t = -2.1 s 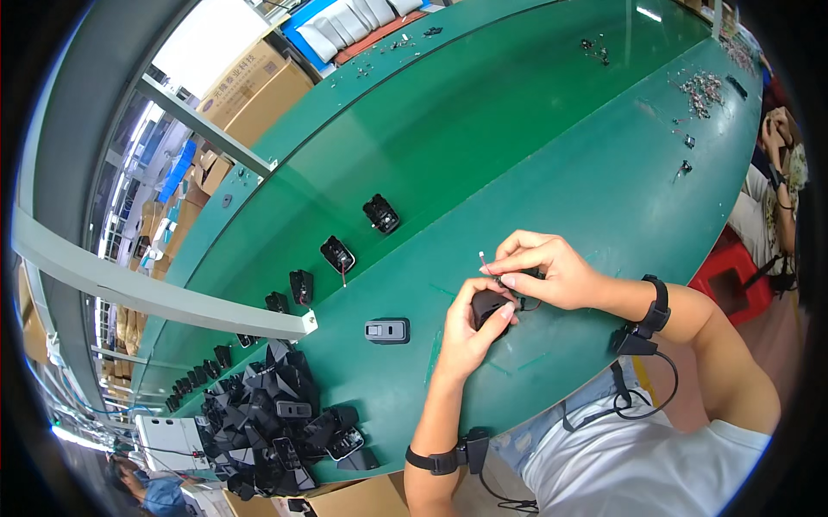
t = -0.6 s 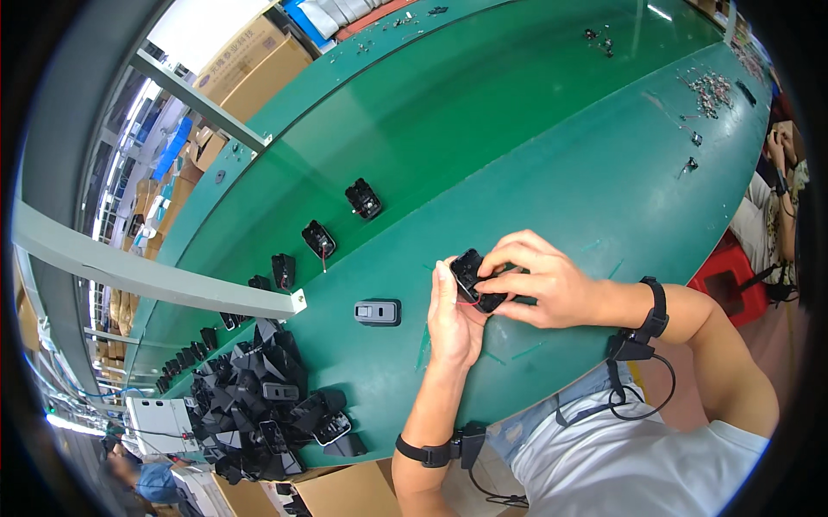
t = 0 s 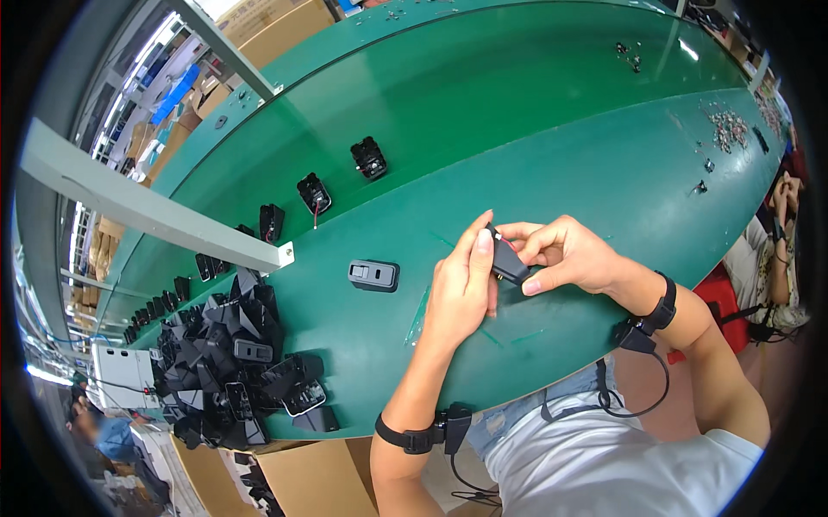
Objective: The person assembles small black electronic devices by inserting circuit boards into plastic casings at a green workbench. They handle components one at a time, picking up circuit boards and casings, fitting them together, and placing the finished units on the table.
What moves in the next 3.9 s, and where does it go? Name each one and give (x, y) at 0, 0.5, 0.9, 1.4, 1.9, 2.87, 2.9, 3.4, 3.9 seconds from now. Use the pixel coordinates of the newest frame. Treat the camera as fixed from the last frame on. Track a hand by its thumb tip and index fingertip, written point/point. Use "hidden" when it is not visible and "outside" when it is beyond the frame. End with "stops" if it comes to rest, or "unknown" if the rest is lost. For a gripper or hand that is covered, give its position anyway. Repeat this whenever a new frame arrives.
black plastic casing: (507, 261) (431, 149) (427, 134) stops
black plastic casing: (373, 274) (373, 274) (401, 255) (446, 249) (474, 245) (495, 269) (495, 271) (495, 264) (497, 261)
small wired circuit board: hidden (520, 266) (520, 266) (505, 261) (497, 232) (499, 277) (500, 280) hidden hidden
left hand: (484, 235)/(490, 222) (403, 258)/(351, 248) (414, 262)/(383, 248) (425, 218)/(441, 202) (453, 238)/(459, 211) (480, 271)/(493, 242) (477, 271)/(491, 241) (475, 245)/(484, 211) (474, 235)/(474, 211)
right hand: (526, 291)/(511, 269) (453, 181)/(444, 158) (447, 148)/(438, 129) (523, 273)/(501, 268) (519, 225)/(495, 225) (516, 284)/(513, 268) (516, 286)/(514, 270) (512, 298)/(507, 279) (519, 297)/(502, 275)

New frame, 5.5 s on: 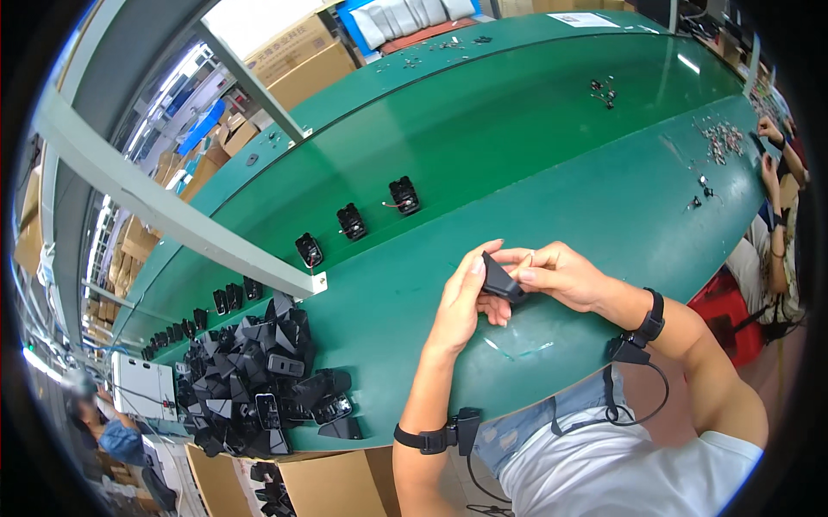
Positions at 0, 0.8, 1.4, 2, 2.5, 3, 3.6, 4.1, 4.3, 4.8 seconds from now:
black plastic casing: (501, 279) (528, 320) (528, 320) (532, 338) (502, 258) (513, 293) (505, 288) (506, 276) (500, 271) (508, 291)
small wired circuit board: hidden (526, 268) (522, 274) (541, 235) (523, 246) (525, 285) (512, 298) (509, 290) (500, 286) hidden
left hand: (477, 257)/(497, 245) (520, 289)/(536, 286) (516, 281)/(532, 291) (538, 308)/(538, 320) (492, 234)/(472, 220) (506, 278)/(501, 265) (491, 285)/(493, 260) (491, 275)/(490, 250) (484, 269)/(482, 252) (501, 264)/(503, 268)
right hand: (519, 284)/(505, 288) (534, 253)/(532, 260) (532, 263)/(528, 266) (544, 219)/(537, 229) (524, 228)/(517, 239) (512, 272)/(513, 270) (521, 299)/(523, 290) (516, 292)/(520, 287) (515, 299)/(517, 286) (522, 319)/(514, 299)

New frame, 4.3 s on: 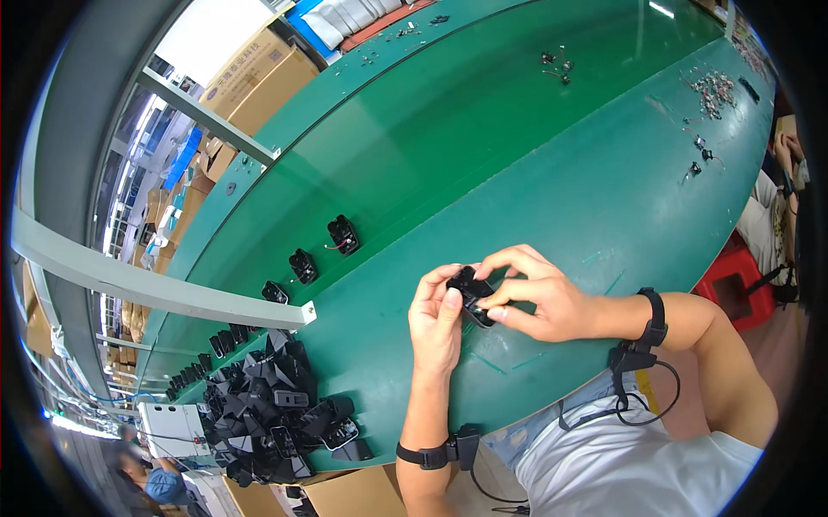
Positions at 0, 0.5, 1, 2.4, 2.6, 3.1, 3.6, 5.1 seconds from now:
black plastic casing: (474, 296) (479, 321) (373, 255) (339, 234) stops
black plastic casing: hidden hidden hidden (458, 325) (475, 297) (473, 294) (470, 295) (484, 294)
small wired circuit board: hidden hidden hidden (538, 259) (511, 267) (495, 277) (492, 278) (494, 303)
left hand: (459, 292)/(457, 269) (480, 277)/(485, 278) (368, 341)/(355, 331) (478, 341)/(421, 316) (498, 318)/(455, 284) (499, 310)/(486, 281) (500, 310)/(489, 283) (477, 309)/(468, 264)
right hand: (495, 319)/(495, 306) (507, 336)/(496, 315) (408, 257)/(402, 244) (538, 267)/(539, 253) (503, 263)/(507, 252) (501, 283)/(495, 272) (505, 276)/(497, 268) (512, 303)/(514, 296)

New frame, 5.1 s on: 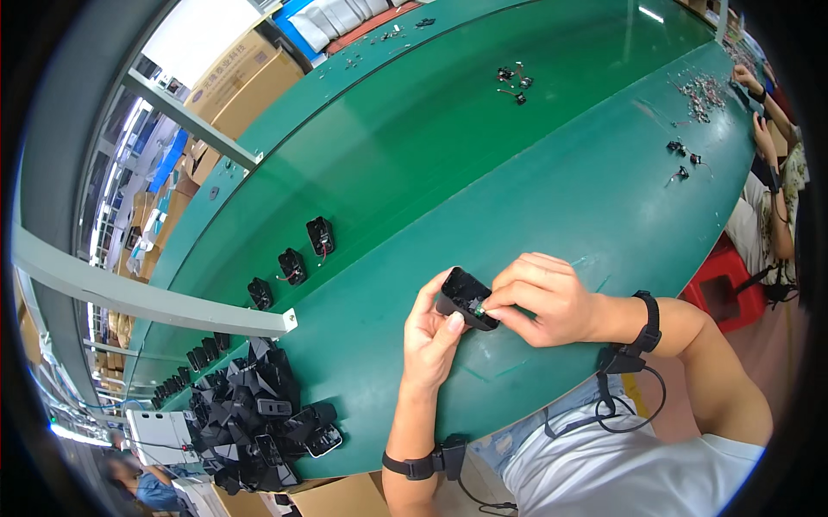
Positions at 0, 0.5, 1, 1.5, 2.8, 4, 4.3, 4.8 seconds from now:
black plastic casing: (467, 299) (471, 294) (437, 330) (422, 366) (317, 257) stops
black plastic casing: hidden hidden hidden hidden (325, 414) (396, 395) (424, 385) (415, 302)
bunch of wired circuit boards: (682, 155) (682, 155) (682, 155) (682, 155) (682, 155) (686, 151) (626, 175) (498, 231)
small wired circuit board: hidden hidden hidden hidden hidden (518, 164) (518, 164) (493, 203)
left hand: (460, 315)/(451, 269) (451, 307)/(448, 271) (460, 302)/(459, 289) (452, 289)/(438, 324) (350, 413)/(324, 419) (356, 401)/(338, 405) (445, 385)/(428, 379) (440, 301)/(407, 285)
right hand: (495, 309)/(498, 302) (492, 330)/(475, 309) (493, 339)/(478, 317) (490, 299)/(471, 301) (416, 165)/(414, 128) (665, 151)/(668, 138) (602, 184)/(605, 174) (474, 246)/(473, 239)

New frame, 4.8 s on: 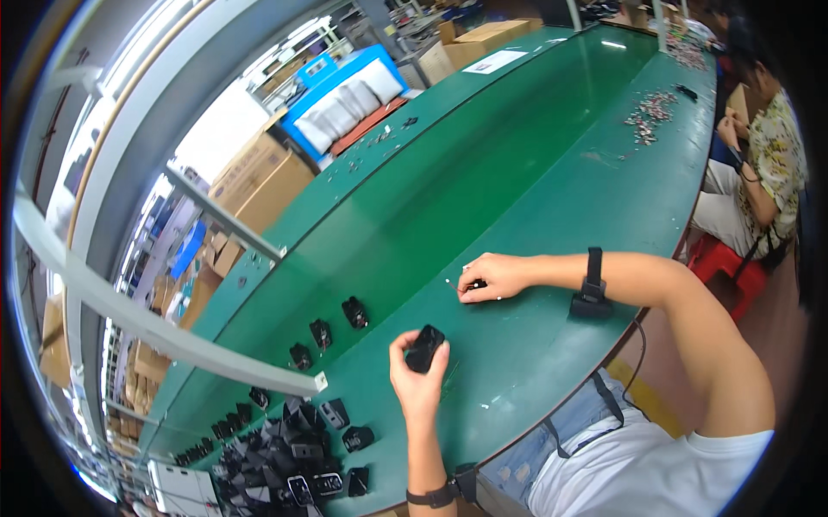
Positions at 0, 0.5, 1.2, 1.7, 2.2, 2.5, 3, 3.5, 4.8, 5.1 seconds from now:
black plastic casing: (424, 348) (411, 335) (417, 334) (419, 336) (419, 334) (422, 332) (425, 334) (442, 328) (444, 345) (445, 344)
bunch of wired circuit boards: (476, 283) (461, 317) (453, 330) stops
small wired circuit board: (477, 268) (453, 312) (446, 306) stops
small wired circuit board: hidden hidden hidden hidden hidden (479, 338) (472, 320) (463, 322) (470, 351) (467, 349)
left hand: (443, 345)/(417, 336) (430, 339)/(411, 329) (437, 352)/(416, 338) (445, 351)/(422, 322) (433, 346)/(426, 321) (437, 345)/(429, 322) (456, 353)/(433, 321) (456, 351)/(449, 321) (414, 342)/(458, 341) (415, 342)/(460, 339)
right hand: (467, 302)/(466, 298) (480, 313)/(448, 304) (505, 293)/(499, 275) (486, 315)/(476, 303) (485, 330)/(475, 319) (482, 346)/(469, 330) (476, 325)/(455, 316) (472, 321)/(467, 316) (482, 355)/(469, 345) (474, 348)/(469, 340)

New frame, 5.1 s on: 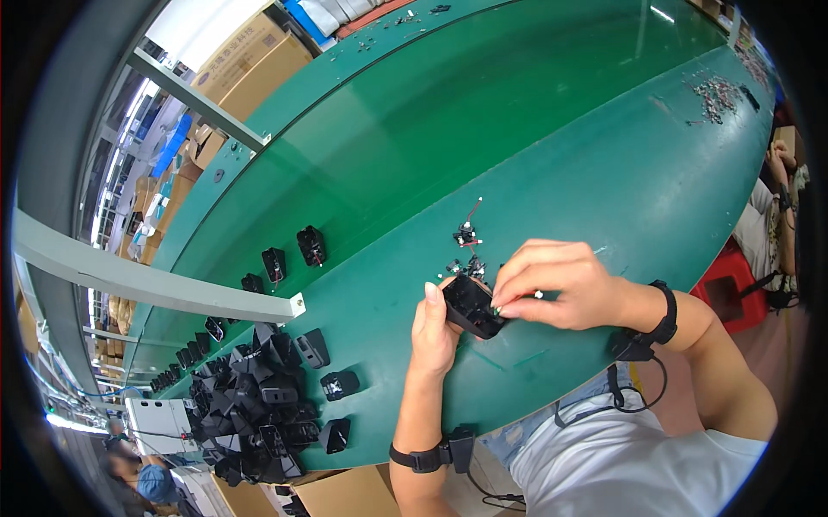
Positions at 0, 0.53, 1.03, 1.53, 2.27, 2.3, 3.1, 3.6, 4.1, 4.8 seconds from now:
black plastic casing: (474, 306) (476, 314) (464, 309) (474, 300) (351, 235) (350, 229) (324, 239) stops
black plastic casing: (340, 384) (340, 384) (340, 384) (340, 384) (340, 384) (340, 384) (386, 365) (445, 296) (472, 320) (474, 325)
small wired circuit board: (497, 311) (486, 327) hidden hidden hidden hidden hidden hidden hidden hidden
small wired circuit board: hidden hidden hidden hidden hidden hidden (482, 280) (493, 256) (508, 311) (491, 335)
left hand: (422, 282)/(479, 284) (420, 288)/(480, 283) (427, 278)/(476, 292) (445, 277)/(460, 252) (347, 343)/(320, 331) (334, 356)/(304, 348) (397, 361)/(376, 338) (458, 307)/(423, 253) (482, 345)/(463, 257) (472, 348)/(477, 269)
right hand: (506, 312)/(503, 301) (493, 332)/(492, 323) (497, 338)/(487, 324) (500, 308)/(496, 305) (389, 256)/(386, 237) (375, 243)/(374, 226) (486, 295)/(477, 275) (502, 257)/(495, 251) (518, 307)/(518, 304) (501, 335)/(500, 329)

